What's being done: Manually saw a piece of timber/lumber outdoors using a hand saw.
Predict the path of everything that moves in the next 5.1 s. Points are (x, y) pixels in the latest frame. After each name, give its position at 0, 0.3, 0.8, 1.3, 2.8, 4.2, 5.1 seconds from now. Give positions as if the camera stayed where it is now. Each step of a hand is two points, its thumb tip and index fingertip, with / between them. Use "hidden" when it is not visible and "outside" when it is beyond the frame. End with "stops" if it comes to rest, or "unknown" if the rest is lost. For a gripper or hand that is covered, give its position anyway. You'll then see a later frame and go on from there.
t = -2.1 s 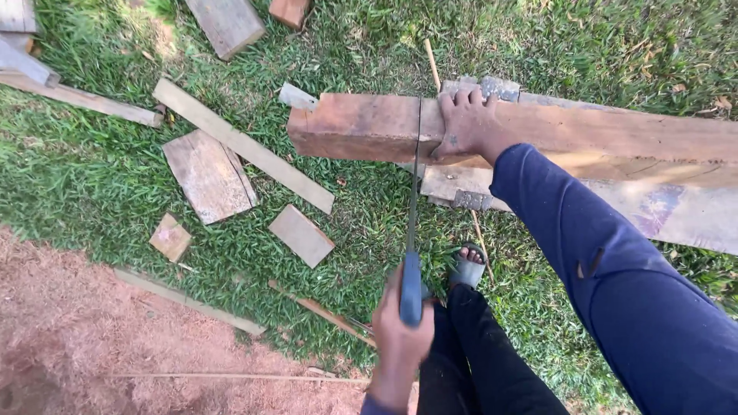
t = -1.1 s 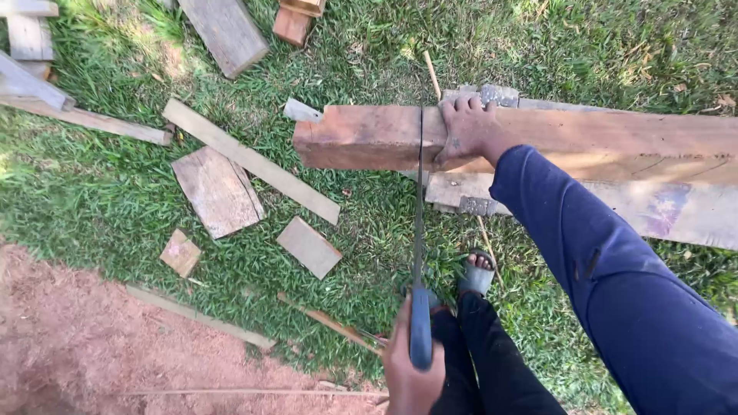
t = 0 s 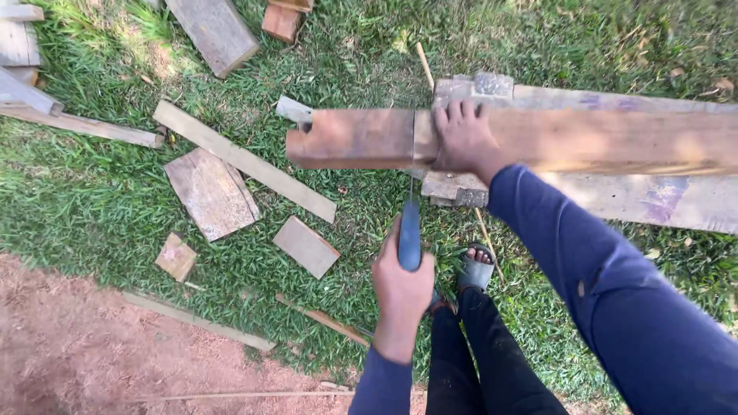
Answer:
hand saw with blue-grey handle: (411, 202) (386, 244) (378, 246) (382, 250) (383, 245) (382, 241) (380, 267)
long reddish-brown timber beam: (515, 141) (512, 154) (508, 159) (502, 164) (502, 166) (509, 157) (508, 159)
left hand: (423, 253)/(400, 214) (404, 328)/(371, 286) (400, 330)/(366, 295) (399, 330)/(372, 293) (398, 319)/(371, 281) (393, 301)/(372, 264) (394, 343)/(366, 304)
right hand: (430, 169)/(439, 102) (430, 181)/(438, 118) (436, 198)/(442, 152) (446, 189)/(443, 170) (442, 198)/(418, 176) (468, 185)/(488, 126) (466, 193)/(484, 146)

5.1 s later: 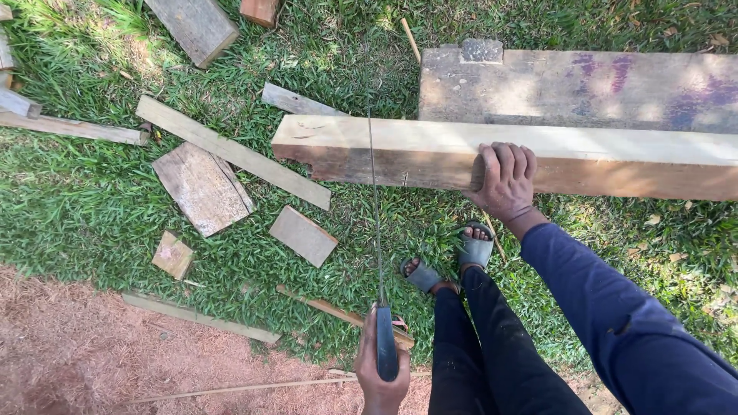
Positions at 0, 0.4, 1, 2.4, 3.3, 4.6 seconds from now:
hand saw with blue-grey handle: (381, 274) (380, 270) (378, 248) (381, 161) (400, 167) (409, 179)
long reddish-brown timber beam: (507, 158) (507, 163) (513, 155) (503, 107) (497, 92) (508, 97)
left hand: (399, 351)/(369, 313) (398, 344)/(371, 308) (393, 308)/(370, 272) (395, 222)/(372, 188) (409, 226)/(386, 187) (422, 236)/(397, 198)
right hand: (465, 193)/(482, 146) (465, 197)/(482, 149) (464, 184)/(486, 122) (479, 143)/(487, 75) (497, 118)/(480, 57) (496, 144)/(485, 76)

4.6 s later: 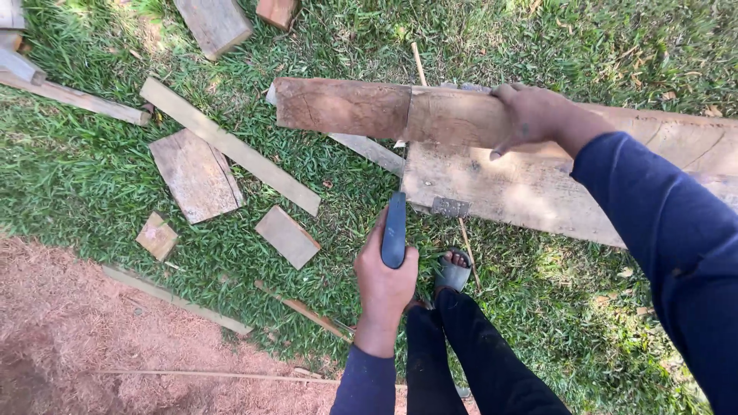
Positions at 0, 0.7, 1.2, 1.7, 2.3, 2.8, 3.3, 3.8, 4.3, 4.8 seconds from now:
hand saw with blue-grey handle: (400, 187) (409, 179) (403, 171) (394, 234) (402, 183) (409, 129) (394, 234) (413, 141) (391, 252) (410, 132)
long reddish-brown timber beam: (507, 120) (521, 137) (508, 127) (517, 127) (514, 125) (521, 128) (518, 126) (520, 134) (512, 122) (516, 125)
left hand: (406, 245)/(386, 204) (417, 242)/(394, 202) (413, 240)/(393, 200) (394, 314)/(375, 265) (403, 255)/(386, 215) (414, 192)/(400, 156) (396, 311)/(380, 265) (417, 206)/(400, 173) (394, 332)/(377, 283) (415, 188)/(398, 156)
right hand: (491, 163)/(488, 97) (477, 167)/(505, 107) (472, 89)/(487, 101) (472, 86)/(484, 100) (475, 88)/(486, 100) (472, 88)/(483, 101) (473, 88)/(483, 101) (435, 149)/(463, 88) (436, 145)/(452, 82) (437, 144)/(452, 89)

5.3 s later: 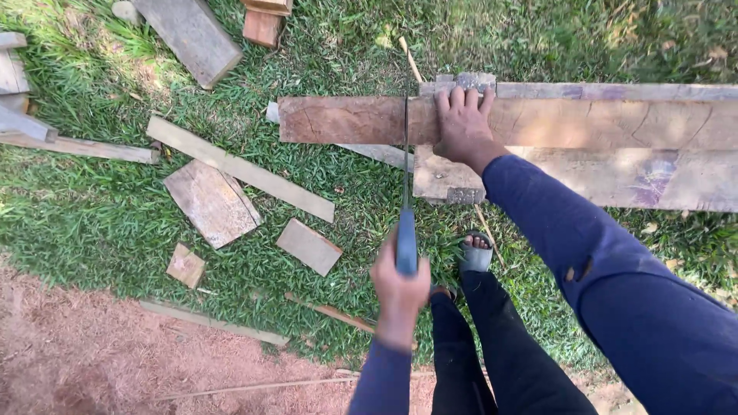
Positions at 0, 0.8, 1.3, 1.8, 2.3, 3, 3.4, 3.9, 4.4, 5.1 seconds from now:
hand saw with blue-grey handle: (406, 194) (413, 167) (418, 158) (413, 216) (415, 239) (417, 178) (419, 285) (417, 180) (414, 208) (420, 176)
left hand: (421, 254)/(399, 223) (422, 231)/(405, 200) (434, 210)/(412, 184) (423, 275)/(405, 240) (428, 308)/(404, 271) (426, 244)/(408, 212) (433, 354)/(409, 311) (429, 233)/(410, 201) (425, 265)/(407, 233) (447, 229)/(432, 236)

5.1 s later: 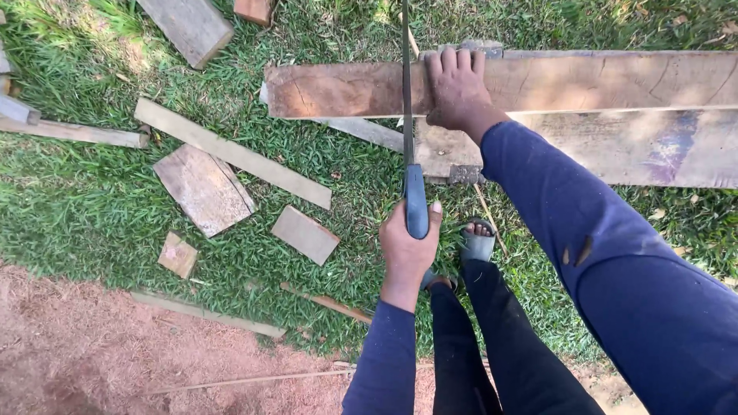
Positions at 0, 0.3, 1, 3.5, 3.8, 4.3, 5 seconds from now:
hand saw with blue-grey handle: (411, 150) (406, 173) (405, 151) (400, 243) (406, 208) (409, 238) (410, 229)
long reddish-brown timber beam: (506, 85) (510, 89) (516, 82) (489, 85) (495, 88) (498, 87) (503, 85)
left hand: (439, 205)/(423, 213) (427, 228)/(418, 233) (422, 208)/(413, 211) (418, 307)/(406, 310) (426, 269)/(417, 269) (428, 298)/(419, 294) (429, 294)/(419, 286)
right hand: (433, 118)/(434, 56) (430, 124)/(438, 57) (434, 112)/(434, 54) (430, 108)/(433, 88) (430, 115)/(435, 84) unknown

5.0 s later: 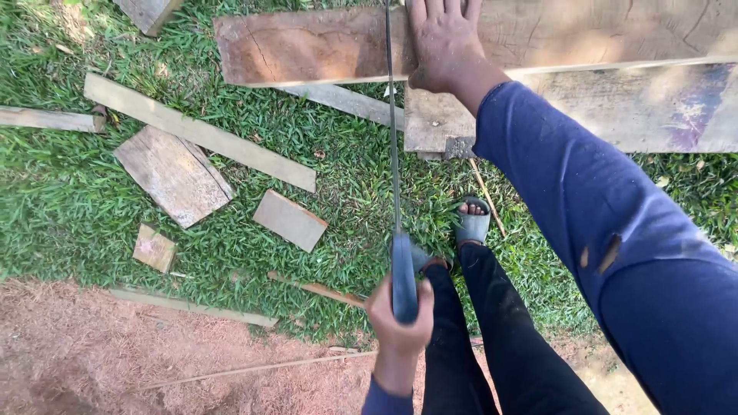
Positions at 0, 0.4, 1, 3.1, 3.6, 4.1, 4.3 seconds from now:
hand saw with blue-grey handle: (398, 207) (394, 101) (394, 106) (396, 231) (402, 225) (403, 221) (399, 219)
left hand: (422, 278)/(411, 269) (418, 164)/(407, 169) (420, 182)/(409, 188) (432, 305)/(417, 311) (436, 300)/(420, 298) (441, 304)/(427, 286) (439, 299)/(426, 283)

